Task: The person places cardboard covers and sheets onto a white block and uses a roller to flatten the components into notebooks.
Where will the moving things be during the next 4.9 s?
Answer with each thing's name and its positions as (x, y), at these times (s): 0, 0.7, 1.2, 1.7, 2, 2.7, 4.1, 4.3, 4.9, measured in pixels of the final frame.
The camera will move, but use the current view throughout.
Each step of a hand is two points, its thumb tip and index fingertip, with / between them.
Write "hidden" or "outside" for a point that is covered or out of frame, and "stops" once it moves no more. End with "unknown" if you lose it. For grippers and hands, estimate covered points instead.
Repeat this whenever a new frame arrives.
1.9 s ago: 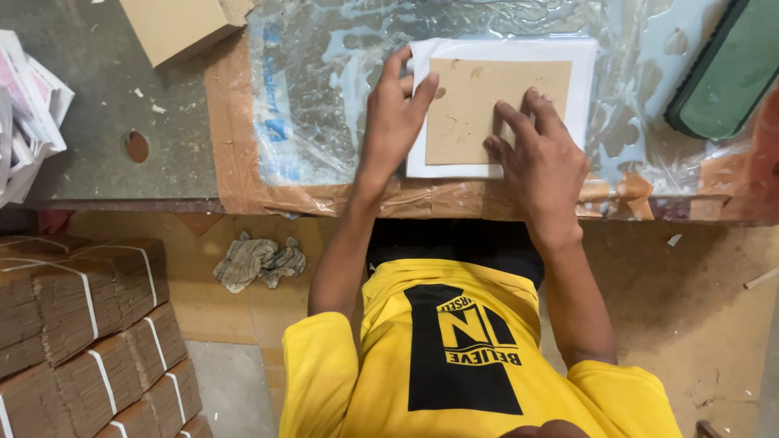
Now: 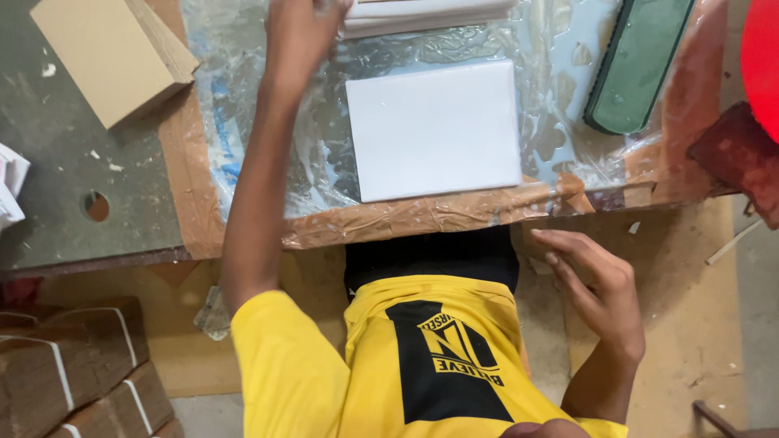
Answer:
green brush: (639, 61) (640, 48) (509, 113) (401, 108) (329, 107) (645, 87) stops
brown cardboard cover: hidden hidden hidden hidden hidden hidden (445, 125) (452, 141) (447, 147)
left hand: (352, 17)/outside (380, 187)/(368, 102) (376, 181)/(366, 106) (553, 192)/(552, 150) (508, 224)/(527, 189) (105, 53)/(93, 63) (392, 182)/(417, 140) (398, 140)/(374, 98) (397, 140)/(361, 101)
right hand: (554, 257)/(546, 232) (604, 79)/(667, 32) (477, 153)/(512, 96) (375, 167)/(417, 89) (329, 149)/(349, 75) (542, 184)/(554, 143) (512, 156)/(502, 132) (483, 150)/(489, 126) (451, 176)/(456, 144)

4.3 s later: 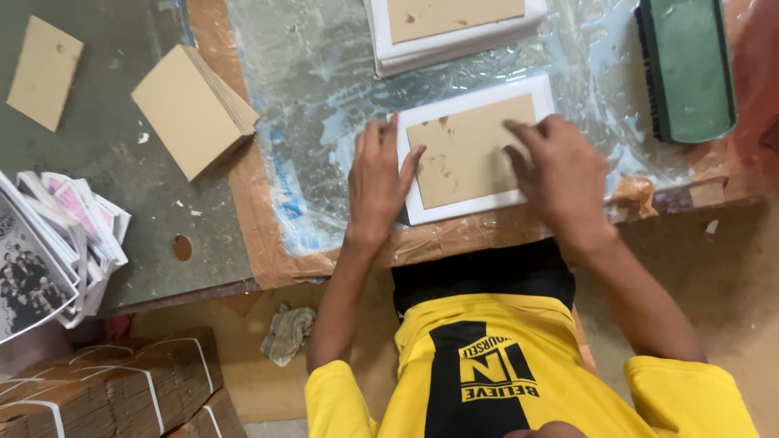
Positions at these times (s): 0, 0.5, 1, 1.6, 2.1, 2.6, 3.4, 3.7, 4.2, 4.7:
brown cardboard cover: (473, 151) (470, 155) (469, 155) (467, 159) (471, 162) (479, 150) (487, 131) (497, 145) (490, 181) (475, 67)
white paper sheet: (473, 151) (473, 151) (473, 151) (468, 158) (470, 163) (479, 148) (488, 129) (500, 145) (493, 184) (475, 70)
left hand: (421, 156)/(395, 120) (421, 155)/(384, 123) (404, 143)/(379, 123) (381, 129)/(378, 121) (398, 142)/(387, 141) (412, 175)/(403, 141) (444, 192)/(409, 127) (459, 192)/(419, 125) (439, 226)/(404, 151) (422, 117)/(373, 52)
right hand: (506, 155)/(510, 132) (478, 184)/(479, 153) (477, 185)/(476, 150) (472, 188)/(458, 153) (481, 186)/(462, 155) (491, 168)/(474, 146) (499, 172)/(489, 141) (495, 255)/(475, 246) (547, 213)/(556, 165) (534, 99)/(552, 19)

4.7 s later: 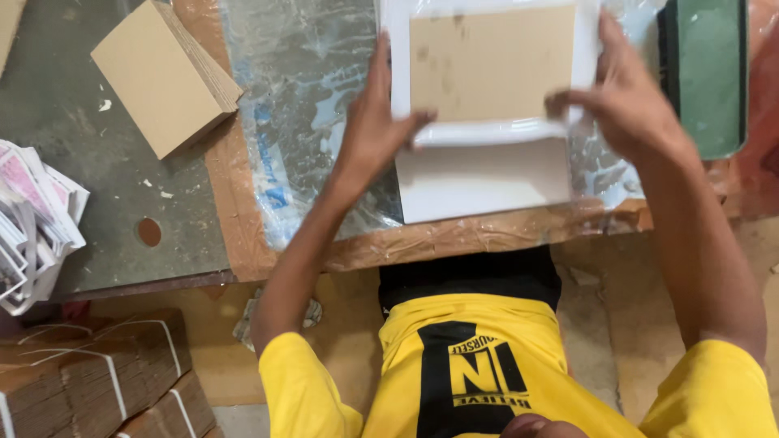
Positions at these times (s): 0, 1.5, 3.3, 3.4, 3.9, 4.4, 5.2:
green brush: (706, 73) (657, 108) hidden hidden hidden (650, 139) (650, 139)
brown cardboard cover: (492, 63) (479, 3) stops
white paper sheet: (492, 67) (475, 8) stops
piece of brown packing tape: (653, 221) (653, 221) (653, 221) (653, 221) (642, 229) (655, 215) (636, 211)
left hand: (428, 115)/(377, 37) (430, 202)/(411, 111) (442, 211)/(427, 119) (444, 209)/(430, 118) (444, 208)/(431, 120) (439, 212)/(424, 124) (439, 212)/(425, 125)
right hand: (554, 103)/(580, 11) (643, 103)/(667, 116) (674, 216)/(699, 207) (656, 241)/(690, 231) (657, 241)/(668, 238) (684, 213)/(693, 210) (671, 197)/(678, 199)

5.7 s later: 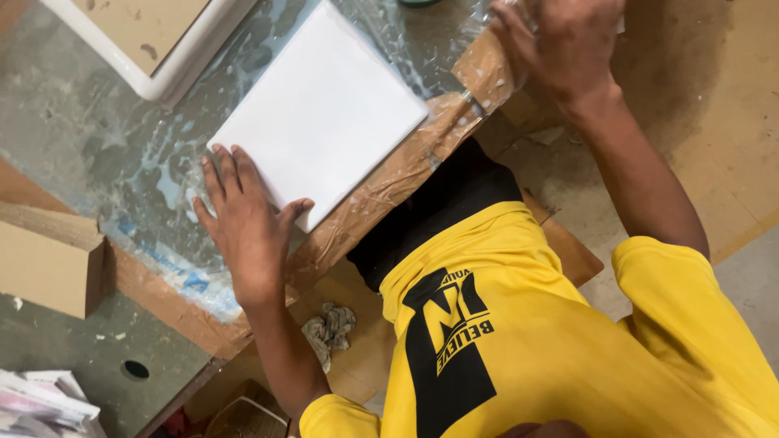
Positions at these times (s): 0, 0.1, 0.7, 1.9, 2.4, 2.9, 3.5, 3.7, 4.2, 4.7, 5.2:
right hand: (499, 16)/outside (511, 32)/(525, 11) (463, 108)/(456, 55) (514, 109)/(509, 59) (501, 123)/(499, 78) (488, 135)/(491, 89) (486, 140)/(490, 93) (491, 136)/(492, 94) (489, 117)/(567, 32) (504, 105)/(593, 33) (602, 99)/(683, 68)

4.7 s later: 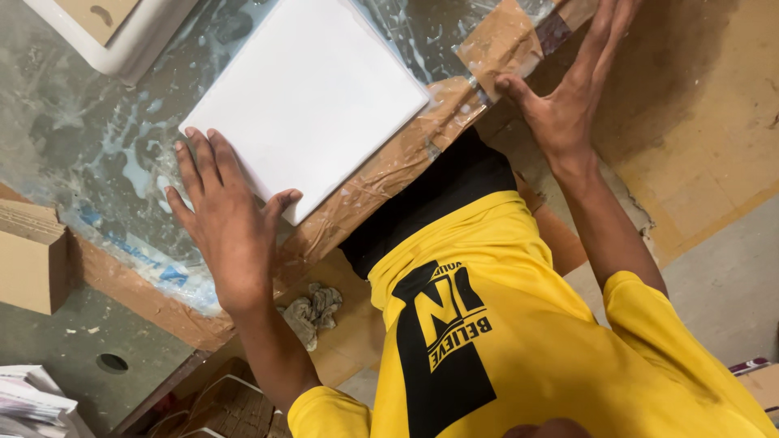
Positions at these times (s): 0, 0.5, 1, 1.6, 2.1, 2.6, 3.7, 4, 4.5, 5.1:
right hand: (506, 93)/(609, 16) (611, 91)/(702, 59) (503, 102)/(609, 50) (585, 54)/(686, 23) (518, 151)/(582, 102) (480, 165)/(519, 138) (531, 153)/(616, 104) (572, 116)/(593, 94) (549, 199)/(540, 203) (601, 175)/(596, 155)

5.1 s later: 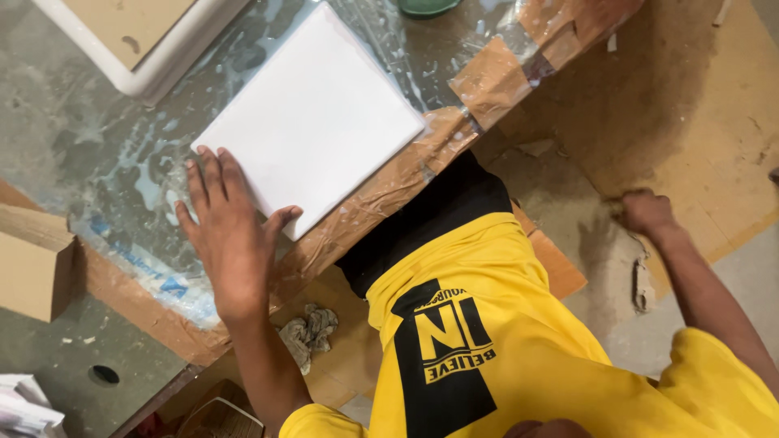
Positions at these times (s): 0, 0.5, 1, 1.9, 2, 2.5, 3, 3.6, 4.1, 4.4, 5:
green brush: (427, 7) (427, 7) (427, 7) (427, 7) (427, 7) outside outside outside outside (249, 87) (425, 61)
left hand: (302, 213)/(217, 145) (299, 206)/(213, 138) (296, 202)/(210, 132) (300, 201)/(213, 137) (302, 200)/(216, 138) (297, 201)/(213, 149) (292, 193)/(226, 153) (292, 192)/(227, 153) (292, 198)/(227, 159) (283, 193)/(219, 155) (424, 149)/(407, 101)
right hand: (587, 202)/(582, 183) (486, 131)/(481, 99) (484, 123)/(484, 94) (488, 60)/(484, 15) outside outside outside outside outside (282, 126)/(219, 33) (387, 52)/outside

